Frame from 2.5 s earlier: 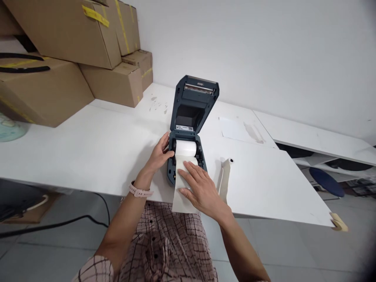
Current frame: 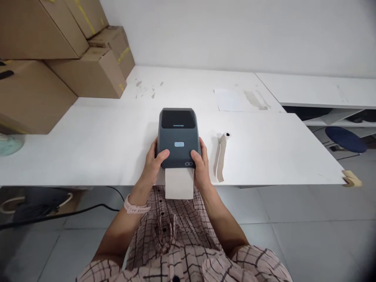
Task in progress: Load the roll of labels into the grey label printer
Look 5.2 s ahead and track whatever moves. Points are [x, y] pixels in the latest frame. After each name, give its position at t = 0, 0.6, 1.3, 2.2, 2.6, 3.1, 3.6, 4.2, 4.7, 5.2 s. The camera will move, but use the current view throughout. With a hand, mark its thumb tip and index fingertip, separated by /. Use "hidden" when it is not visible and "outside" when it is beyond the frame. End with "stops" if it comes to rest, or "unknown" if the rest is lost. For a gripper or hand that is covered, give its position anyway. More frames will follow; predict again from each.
grey label printer: [179, 139] [180, 138] [175, 141] [176, 139] [178, 139] [177, 128] [178, 118] stops
left hand: [169, 148]/[164, 134] [170, 146]/[166, 132] [167, 176]/[165, 171] [167, 175]/[166, 192] [168, 162]/[155, 143] [158, 127]/[150, 109] [164, 136]/[162, 118] [163, 138]/[166, 121] stops
right hand: [192, 151]/[200, 137] [193, 150]/[201, 136] [191, 151]/[180, 144] [184, 158]/[181, 146] [199, 159]/[200, 141] [199, 115]/[209, 93] unknown

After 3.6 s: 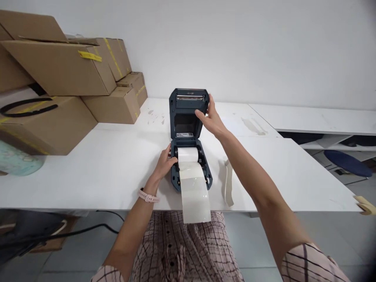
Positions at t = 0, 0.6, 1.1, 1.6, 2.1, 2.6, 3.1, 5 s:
large wide label roll: [188, 155] [187, 156] [187, 155] [188, 157] [220, 144] [218, 150] stops
small narrow label roll: [229, 164] [229, 164] [229, 164] [229, 164] [229, 164] [229, 164] [256, 156] [188, 162]
left hand: [177, 158]/[174, 142] [176, 160]/[178, 145] [176, 159]/[175, 144] [175, 160]/[175, 144] [176, 160]/[176, 143] [175, 160]/[175, 143] [176, 160]/[175, 143] [175, 147]/[179, 143]

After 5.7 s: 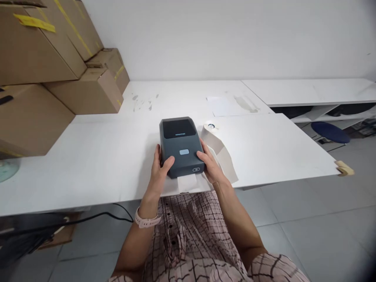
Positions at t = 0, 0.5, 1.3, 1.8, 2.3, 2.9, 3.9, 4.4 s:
grey label printer: [181, 146] [181, 148] [181, 146] [183, 147] [183, 147] [182, 147] [177, 128] [177, 126]
left hand: [173, 155]/[160, 142] [166, 178]/[166, 181] [163, 176]/[159, 163] [164, 174]/[160, 155] [173, 174]/[162, 156] [176, 175]/[162, 156] [171, 143]/[162, 135] [169, 148]/[166, 134]
right hand: [196, 149]/[197, 136] [198, 150]/[200, 135] [201, 151]/[199, 137] [211, 149]/[202, 138] [208, 153]/[199, 141] [183, 174]/[184, 151] [181, 80]/[188, 52] [180, 141]/[179, 142]

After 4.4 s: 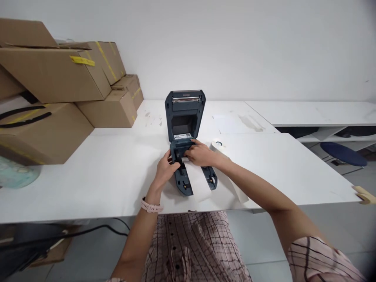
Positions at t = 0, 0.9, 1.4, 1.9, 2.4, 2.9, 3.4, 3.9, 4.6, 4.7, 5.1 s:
grey label printer: [187, 143] [189, 144] [191, 144] [191, 145] [191, 143] [191, 143] [192, 143] [200, 148] [196, 162] stops
large wide label roll: [217, 147] [217, 147] [219, 148] [201, 144] [187, 157] [189, 158] [193, 159] [200, 159] hidden hidden hidden
small narrow label roll: [188, 160] [242, 161] [238, 161] stops
left hand: [179, 163]/[176, 149] [178, 163]/[175, 147] [179, 163]/[176, 147] [178, 163]/[177, 147] [179, 163]/[177, 147] [181, 162]/[176, 146] [206, 206]/[207, 185] [202, 207]/[206, 196] [188, 174]/[182, 162] [187, 174]/[181, 163] [183, 201]/[178, 199]
right hand: [190, 156]/[188, 158] [245, 163]/[239, 153] [221, 153]/[212, 140] [204, 153]/[197, 140] [189, 165]/[181, 151] [187, 204]/[182, 178] [218, 122]/[212, 113] [230, 107]/[205, 108] [211, 171]/[210, 154] stops

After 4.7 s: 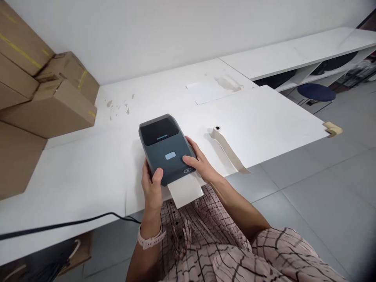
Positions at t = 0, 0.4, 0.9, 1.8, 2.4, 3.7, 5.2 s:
grey label printer: [167, 150] [167, 150] [166, 149] [166, 150] [164, 146] [160, 126] [160, 130]
large wide label roll: hidden hidden hidden hidden hidden [163, 143] [196, 123]
left hand: [160, 165]/[154, 153] [163, 193]/[159, 191] [187, 190]/[189, 190] [175, 174]/[145, 160] [143, 170]/[136, 147] [152, 155]/[153, 136] [153, 154]/[154, 135]
right hand: [182, 155]/[183, 135] [183, 154]/[184, 134] [182, 155]/[184, 135] [169, 153]/[177, 122] [193, 137]/[180, 120] [164, 152]/[144, 133] [216, 142]/[196, 131]

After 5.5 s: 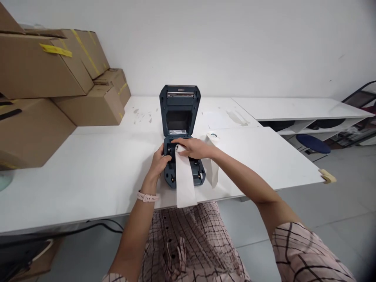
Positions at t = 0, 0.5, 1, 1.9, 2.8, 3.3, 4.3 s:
grey label printer: [182, 138] [181, 138] [182, 138] [183, 146] [184, 157] [184, 158] [186, 152]
small narrow label roll: [181, 150] [180, 157] stops
left hand: [170, 158]/[172, 143] [171, 158]/[173, 143] [177, 154]/[171, 141] [158, 143]/[155, 138] [173, 182]/[162, 178] [194, 187]/[186, 199] [164, 146]/[153, 134]
right hand: [180, 152]/[171, 142] [186, 178]/[177, 171] [184, 184]/[175, 176] [215, 108]/[197, 102] [197, 165]/[199, 152] [198, 165]/[200, 152] [213, 145]/[215, 121]

